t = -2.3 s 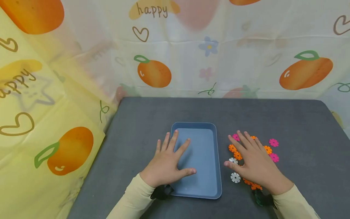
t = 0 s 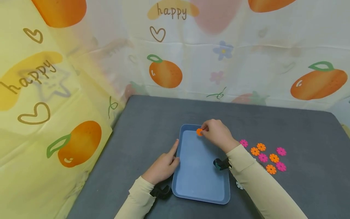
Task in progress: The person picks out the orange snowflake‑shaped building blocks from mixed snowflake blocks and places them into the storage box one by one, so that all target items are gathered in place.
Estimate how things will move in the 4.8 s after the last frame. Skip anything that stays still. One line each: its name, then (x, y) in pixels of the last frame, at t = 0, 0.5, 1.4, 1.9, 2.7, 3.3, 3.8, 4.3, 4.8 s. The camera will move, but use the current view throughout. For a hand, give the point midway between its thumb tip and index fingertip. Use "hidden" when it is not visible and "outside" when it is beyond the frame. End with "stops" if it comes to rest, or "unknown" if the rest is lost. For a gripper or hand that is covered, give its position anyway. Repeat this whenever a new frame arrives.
orange snowflake block: (200, 132) (189, 134) stops
orange snowflake block: (245, 162) (245, 162) (245, 162) (245, 162) (245, 162) (244, 159) (237, 148) (215, 134) (194, 136)
right hand: (199, 131) (187, 133) (187, 134) (206, 132) (239, 158) (240, 158) (234, 146) (214, 135) (193, 136)

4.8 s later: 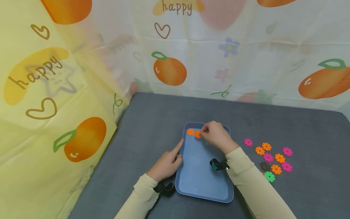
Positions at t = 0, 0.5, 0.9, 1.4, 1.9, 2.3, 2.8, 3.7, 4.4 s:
orange snowflake block: (198, 134) (190, 139) stops
orange snowflake block: (249, 176) (249, 176) (249, 176) (249, 176) (249, 176) (249, 176) (249, 176) (249, 175) (244, 156)
right hand: (197, 134) (193, 139) (192, 140) (192, 139) (195, 137) (215, 148) (238, 165) (247, 174) (242, 155)

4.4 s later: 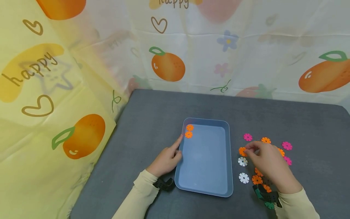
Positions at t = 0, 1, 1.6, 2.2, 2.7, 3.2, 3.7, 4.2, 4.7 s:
orange snowflake block: (243, 151) (199, 136) (189, 141) stops
right hand: (241, 150) (198, 136) (193, 142) (191, 143) (192, 143) (201, 144) (225, 156) (247, 174) (248, 179)

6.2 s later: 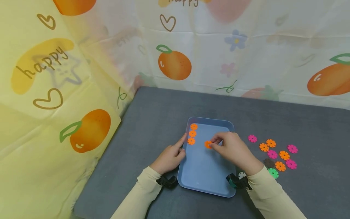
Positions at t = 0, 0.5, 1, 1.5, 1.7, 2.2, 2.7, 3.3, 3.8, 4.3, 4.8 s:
orange snowflake block: (208, 144) (194, 146) (190, 149) stops
orange snowflake block: (263, 172) (263, 172) (263, 172) (263, 172) (263, 172) (263, 172) (263, 172) (262, 171) (255, 167) (239, 149) (205, 151)
right hand: (207, 145) (193, 145) (191, 148) (191, 148) (193, 148) (207, 151) (238, 163) (257, 170) (253, 166) (238, 152) (206, 152)

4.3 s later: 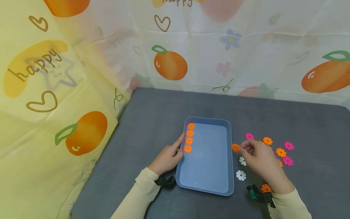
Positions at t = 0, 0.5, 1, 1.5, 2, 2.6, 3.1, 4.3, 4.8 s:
orange snowflake block: (236, 148) (202, 150) (188, 157) stops
orange snowflake block: (266, 189) (266, 189) (266, 189) (266, 189) (266, 189) (266, 189) hidden (255, 182) (247, 169)
right hand: (235, 150) (203, 151) (191, 156) (192, 157) (190, 157) (212, 162) (245, 175) (250, 186) (244, 168)

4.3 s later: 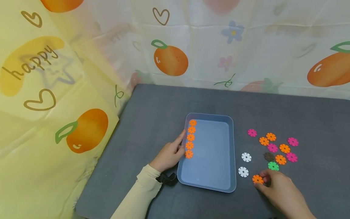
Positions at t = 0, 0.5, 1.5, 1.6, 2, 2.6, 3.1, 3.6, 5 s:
orange snowflake block: (258, 179) (249, 166) (191, 160) (190, 162) (188, 165) stops
orange snowflake block: (264, 141) (264, 141) (264, 141) (264, 141) (264, 141) (264, 141) (264, 141) hidden (241, 141)
right hand: (253, 183) (247, 165) (192, 158) (191, 159) (193, 163) (191, 162) (212, 152) (252, 137) (241, 141)

